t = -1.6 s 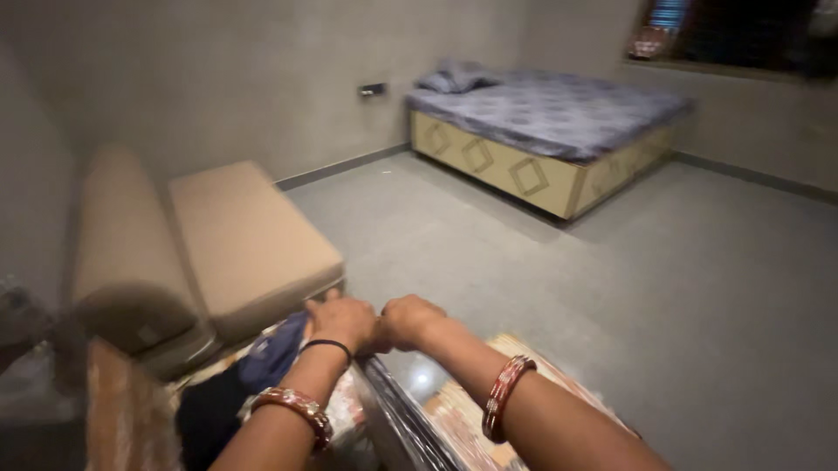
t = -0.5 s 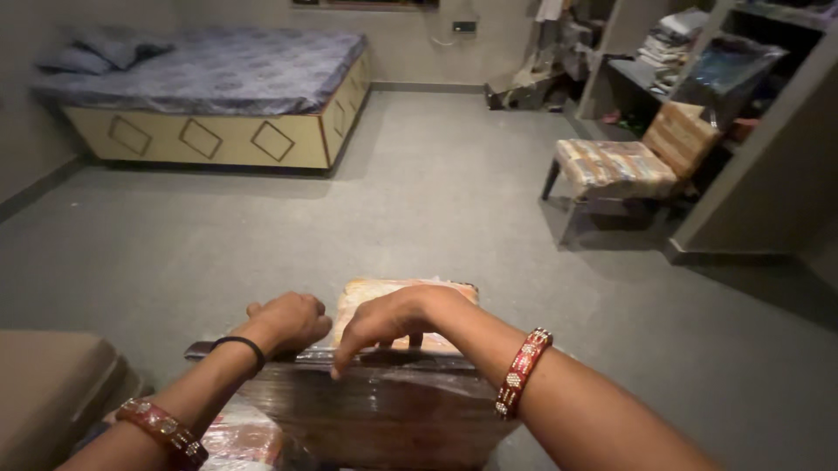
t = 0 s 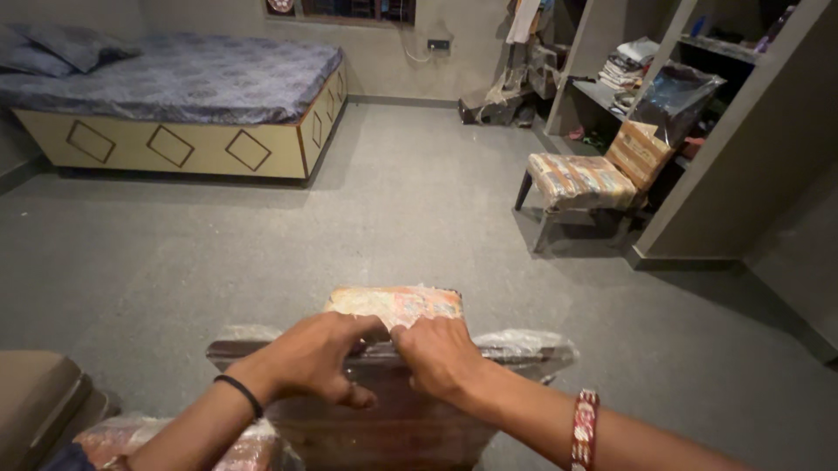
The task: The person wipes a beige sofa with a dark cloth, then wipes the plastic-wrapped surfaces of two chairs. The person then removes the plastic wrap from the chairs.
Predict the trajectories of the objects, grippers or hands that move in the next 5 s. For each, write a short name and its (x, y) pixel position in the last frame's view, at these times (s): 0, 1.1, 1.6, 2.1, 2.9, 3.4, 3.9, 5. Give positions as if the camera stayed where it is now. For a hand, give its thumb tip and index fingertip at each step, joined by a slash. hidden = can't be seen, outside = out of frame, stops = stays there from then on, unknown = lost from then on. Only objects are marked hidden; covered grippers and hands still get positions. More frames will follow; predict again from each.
plastic-wrapped wooden chair: (386, 399) (396, 368) (402, 331) (389, 325) (383, 329) (408, 317) (443, 292) (500, 244)
left hand: (365, 392)/(382, 335) (377, 327)/(379, 301) (386, 293)/(390, 262) (366, 285)/(372, 262) (371, 285)/(365, 261) (403, 275)/(397, 251) (444, 255)/(434, 233) (504, 202)/(494, 190)
right hand: (417, 374)/(408, 342) (421, 325)/(409, 298) (423, 284)/(415, 257) (410, 290)/(397, 257) (430, 278)/(422, 256) (459, 266)/(448, 246) (490, 242)/(479, 224) (530, 177)/(524, 177)

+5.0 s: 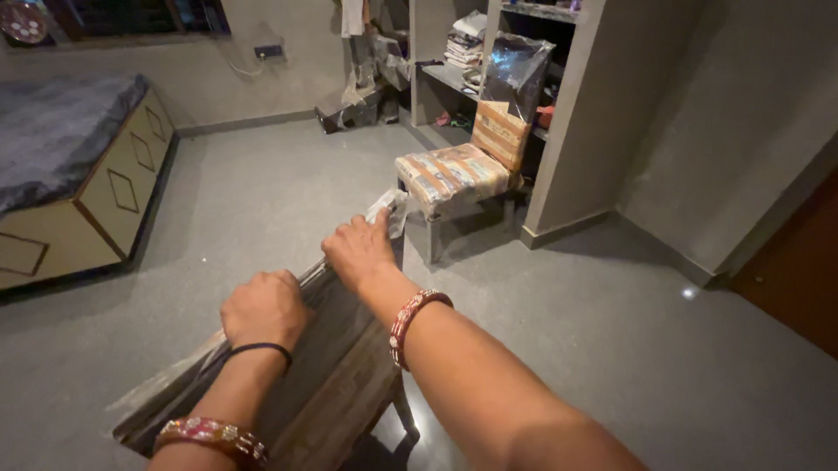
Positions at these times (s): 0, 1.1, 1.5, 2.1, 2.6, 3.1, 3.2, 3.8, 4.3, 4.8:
plastic-wrapped wooden chair: (321, 379) (306, 327) (315, 334) (302, 352) (336, 326) (346, 279) (348, 273) (410, 221) (444, 202) (428, 196)
left hand: (306, 312)/(287, 297) (368, 249)/(360, 242) (346, 298)/(335, 266) (310, 296)/(317, 279) (374, 257)/(372, 253) (446, 198)/(429, 204) (452, 193)/(435, 199) (460, 156)/(452, 170) (454, 146)/(443, 157) (435, 151)/(441, 118)
right hand: (342, 252)/(337, 251) (374, 222)/(369, 217) (344, 220)/(347, 209) (318, 246)/(321, 247) (369, 218)/(368, 218) (421, 193)/(418, 191) (428, 191)/(424, 188) (437, 148)/(441, 145) (461, 131)/(464, 124) (450, 165)/(468, 136)

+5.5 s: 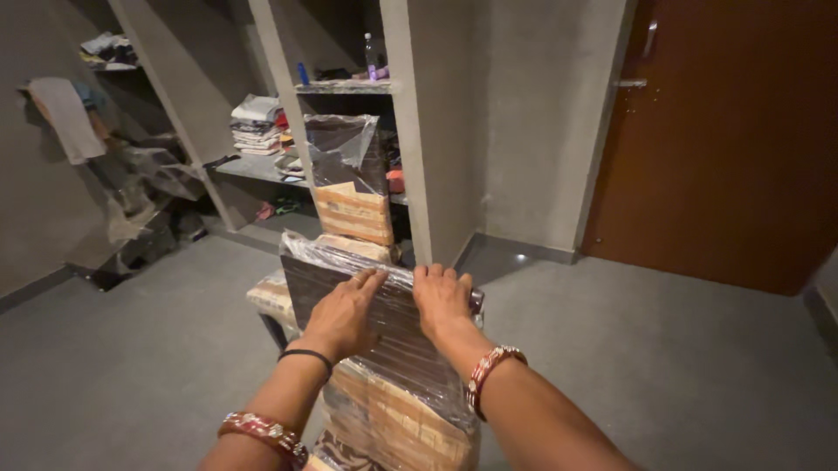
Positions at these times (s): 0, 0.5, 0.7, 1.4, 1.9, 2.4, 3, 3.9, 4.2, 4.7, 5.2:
plastic-wrapped wooden chair: (386, 386) (380, 367) (364, 362) (345, 308) (342, 310) (347, 314) (384, 345) (361, 308) stops
left hand: (374, 336)/(381, 271) (374, 319)/(391, 257) (383, 307)/(391, 262) (375, 302)/(392, 256) (381, 298)/(394, 254) (395, 315)/(388, 250) (404, 306)/(375, 242) (377, 209)/(350, 215) (345, 229)/(328, 240) (275, 291)/(253, 318) (253, 377)/(247, 416)
right hand: (434, 306)/(425, 275) (434, 315)/(429, 278) (434, 321)/(431, 283) (443, 318)/(444, 270) (447, 308)/(448, 269) (420, 320)/(436, 266) (430, 325)/(426, 258) (427, 246)/(410, 225) (401, 214)/(379, 209) (328, 223)/(303, 235) (242, 309)/(239, 323)

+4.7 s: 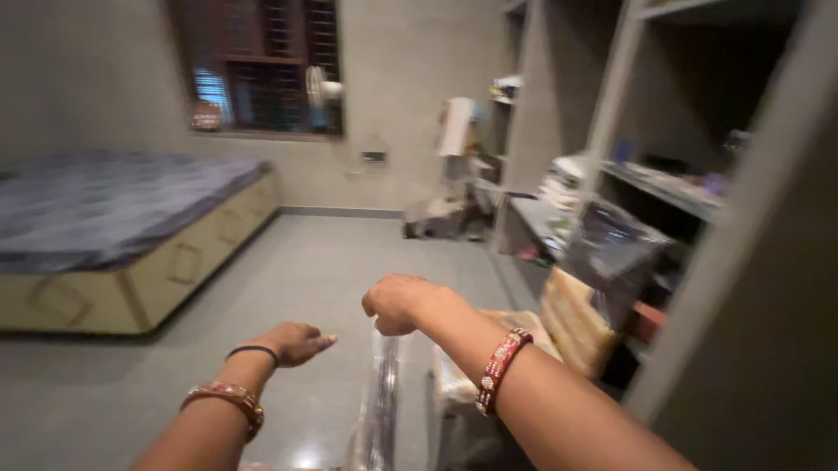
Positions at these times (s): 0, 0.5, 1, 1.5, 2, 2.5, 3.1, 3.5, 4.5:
plastic-wrapped wooden chair: (377, 419) (377, 419) (377, 419) (377, 419) (377, 419) (377, 419) (434, 464) outside (479, 449)
left hand: (337, 337)/(321, 341) (273, 384)/(256, 404) (211, 470)/outside outside outside (280, 465)/outside (411, 462)/outside outside outside/(419, 460)
right hand: (393, 323)/(373, 315) (308, 328)/(303, 336) (225, 409)/(232, 411) outside outside (257, 461)/(249, 444) (387, 426)/(346, 432) (341, 414)/(338, 416) (423, 402)/(421, 409)

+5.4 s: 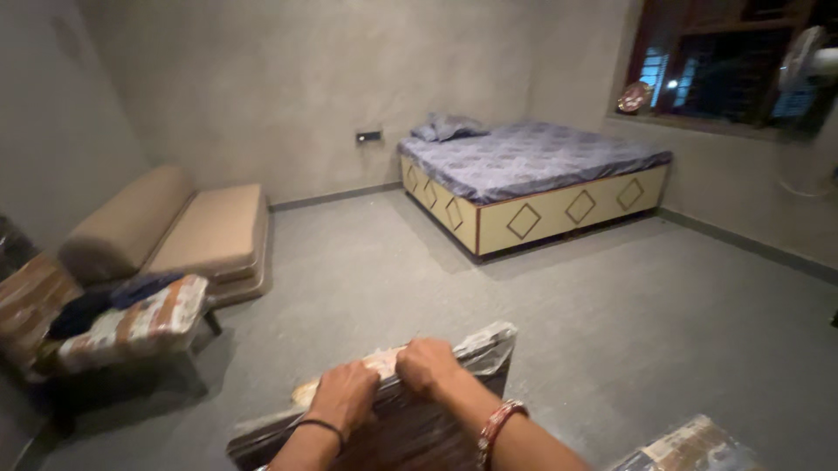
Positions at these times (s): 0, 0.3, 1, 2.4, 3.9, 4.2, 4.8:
plastic-wrapped wooden chair: (399, 432) (413, 428) (444, 464) outside outside outside outside
left hand: (369, 409)/(365, 391) (383, 418)/(379, 394) (425, 464)/(423, 435) outside outside outside outside
right hand: (410, 371)/(412, 374) (423, 375)/(425, 375) (469, 404)/(471, 408) outside outside outside outside

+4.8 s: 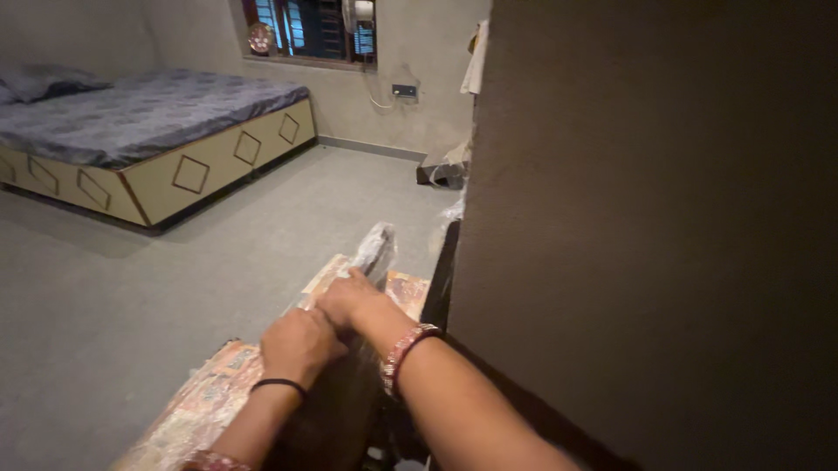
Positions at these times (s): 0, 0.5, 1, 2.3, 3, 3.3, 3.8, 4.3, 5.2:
plastic-wrapped wooden chair: (301, 392) (287, 402) (296, 390) (311, 403) (220, 423) (220, 423) (220, 423) hidden hidden
left hand: (338, 340)/(322, 332) (351, 339)/(330, 331) (331, 325)/(325, 329) (322, 359)/(301, 340) (267, 315)/(190, 281) (83, 383)/outside outside outside outside
right hand: (326, 318)/(327, 316) (349, 325)/(338, 318) (334, 314)/(326, 312) (321, 319)/(318, 318) (216, 292)/(119, 216) outside unknown

